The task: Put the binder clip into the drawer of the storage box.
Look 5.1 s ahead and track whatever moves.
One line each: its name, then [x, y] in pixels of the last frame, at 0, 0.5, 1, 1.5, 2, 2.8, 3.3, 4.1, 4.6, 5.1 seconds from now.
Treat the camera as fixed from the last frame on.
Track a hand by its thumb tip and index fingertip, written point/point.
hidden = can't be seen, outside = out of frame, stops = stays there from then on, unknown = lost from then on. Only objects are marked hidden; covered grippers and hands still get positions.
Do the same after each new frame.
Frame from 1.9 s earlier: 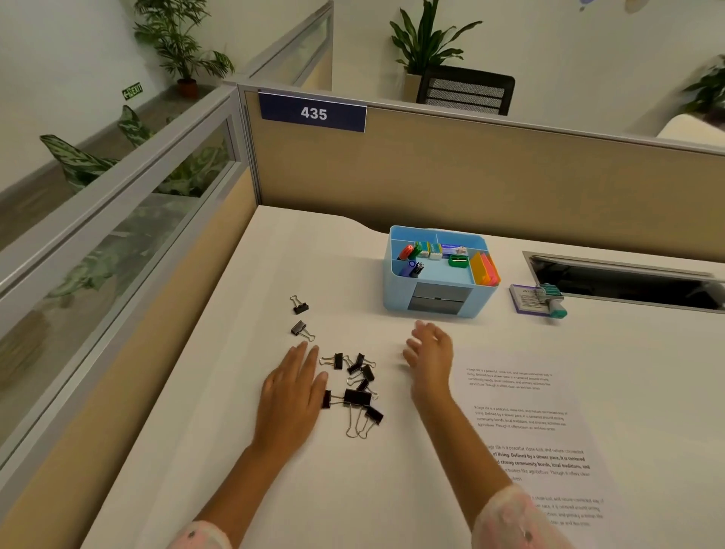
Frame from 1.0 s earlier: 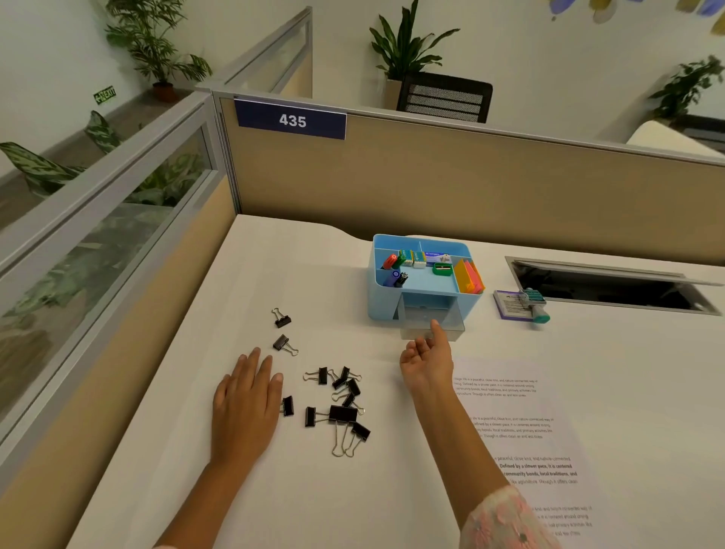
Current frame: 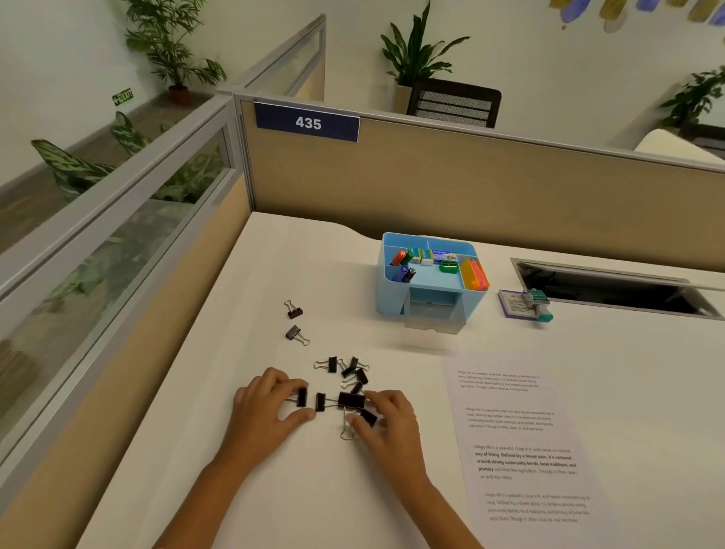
black binder clip: [301, 397] [294, 407] [291, 403] [292, 403] [309, 399] [441, 293] hidden hidden hidden hidden
black binder clip: [321, 402] [321, 402] [321, 402] [321, 402] [321, 398] [319, 398] [326, 396] [432, 304] hidden hidden
large black binder clip: [351, 401] [351, 401] [351, 401] [351, 401] [351, 401] [351, 401] [351, 401] [361, 412] [338, 403] [308, 378]
black binder clip: [367, 418] [372, 417] [409, 386] [426, 307] [427, 314] [427, 314] [427, 314] [427, 314] hidden hidden
small black binder clip: [357, 388] [357, 388] [357, 388] [357, 388] [357, 388] [357, 388] [357, 388] [357, 388] [357, 388] [383, 396]
left hand: [314, 411]/[306, 390] [312, 417]/[298, 406] [308, 411]/[294, 404] [309, 413]/[298, 402] [328, 410]/[322, 393] [330, 404]/[324, 388] [334, 403]/[330, 390] [369, 435]/[379, 392] [353, 412]/[342, 393] [322, 378]/[318, 367]
right hand: [349, 415]/[359, 394] [360, 418]/[365, 415] [394, 385]/[401, 384] [424, 308]/[431, 301] [353, 367]/[358, 356] [438, 297]/[443, 288] [424, 318]/[419, 316] [444, 300]/[438, 296] [425, 307]/[423, 302] [376, 397]/[371, 389]

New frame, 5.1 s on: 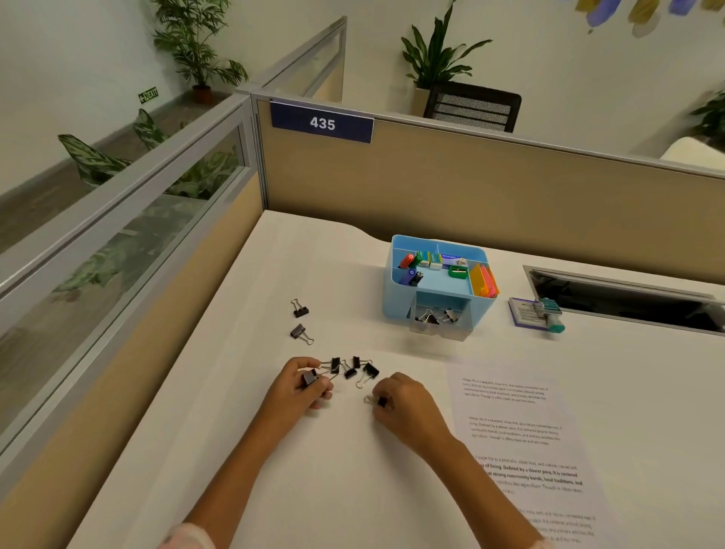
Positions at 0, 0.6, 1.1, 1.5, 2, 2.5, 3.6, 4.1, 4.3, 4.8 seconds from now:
large black binder clip: [309, 378] [301, 376] [311, 380] [402, 295] [446, 303] hidden hidden hidden hidden hidden
black binder clip: [335, 364] [335, 364] [335, 364] [335, 364] [335, 364] [335, 364] [333, 365] [325, 365] [341, 400] [364, 402]
black binder clip: [370, 370] [375, 377] [446, 308] [452, 310] hidden hidden hidden hidden hidden hidden
small black binder clip: [356, 362] [356, 362] [356, 362] hidden hidden hidden hidden hidden [362, 369] [400, 335]
left hand: [325, 379]/[321, 367] [316, 377]/[316, 367] [323, 386]/[322, 371] [413, 289]/[408, 290] [450, 303]/[440, 294] [446, 308]/[439, 300] [340, 371]/[332, 364] [333, 372]/[328, 363] [341, 377]/[342, 370] [364, 411]/[364, 377]
right hand: [378, 401]/[373, 392] [374, 376]/[372, 372] [436, 309]/[440, 303] [444, 314]/[446, 306] [453, 316]/[456, 303] [452, 312]/[451, 307] [349, 374]/[342, 364] [359, 371]/[355, 365] [363, 369]/[359, 365] [362, 386]/[360, 389]

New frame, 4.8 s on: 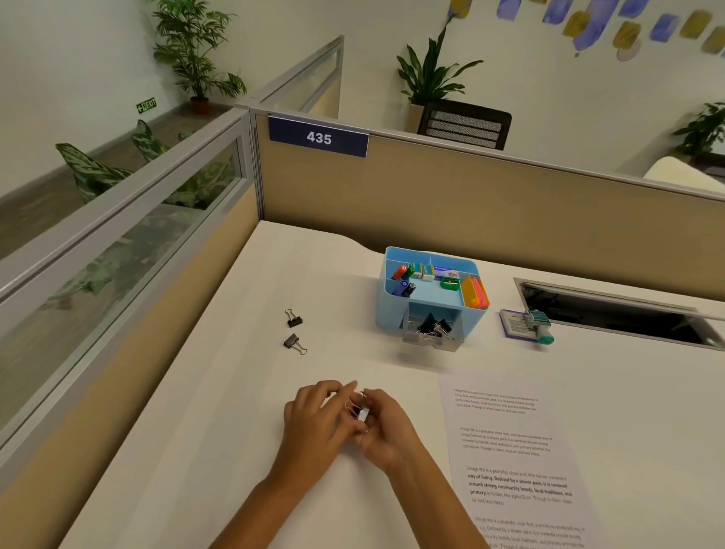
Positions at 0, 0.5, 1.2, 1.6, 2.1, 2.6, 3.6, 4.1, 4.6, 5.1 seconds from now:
black binder clip: [294, 320] [294, 320] [294, 320] [294, 320] [294, 320] [294, 320] [314, 365] [341, 415] [432, 348] [429, 326]
black binder clip: [292, 342] [292, 342] [292, 342] [292, 342] [294, 345] [288, 357] [274, 371] [329, 411] [425, 358] [422, 327]
black binder clip: [356, 412] [322, 411] [322, 401] [356, 395] [444, 321] hidden hidden hidden hidden hidden
small black binder clip: [393, 345] [429, 314] hidden hidden hidden hidden hidden hidden hidden hidden
left hand: [356, 421]/[356, 387] [325, 421]/[322, 412] [328, 409]/[325, 403] [355, 408]/[347, 388] [285, 353]/[299, 331] [288, 367]/[287, 355] [278, 384]/[276, 368] [333, 424]/[334, 400] [364, 414]/[356, 393] [367, 391]/[353, 373]
right hand: [354, 396]/[352, 399] [430, 320]/[425, 308] [396, 347]/[397, 336] [355, 390]/[357, 378] [449, 320]/[442, 310] [370, 334]/[359, 328] [307, 370]/[310, 359] [351, 399]/[338, 405] [429, 348]/[434, 341] [434, 322]/[421, 317]

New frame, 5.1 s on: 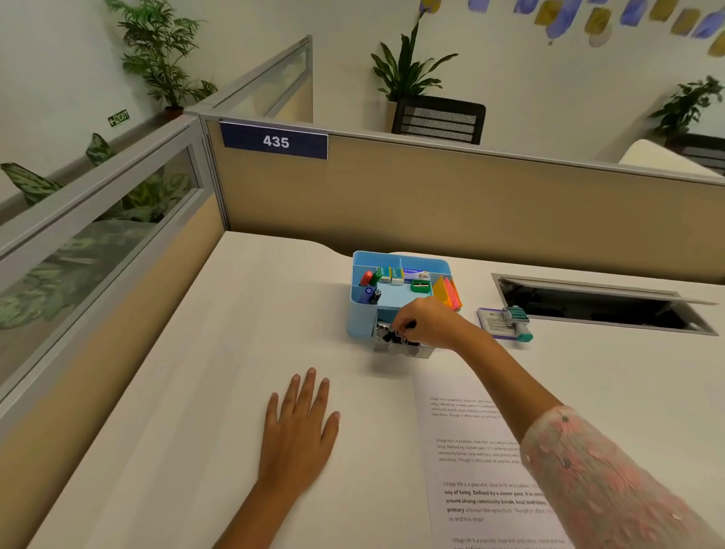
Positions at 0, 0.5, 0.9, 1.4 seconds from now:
clear plastic drawer: [402, 342] [399, 340] [401, 328] [390, 327]
right hand: [402, 329]/[390, 325] [415, 344]/[415, 347] [396, 332]/[395, 333] [401, 318]/[403, 320]

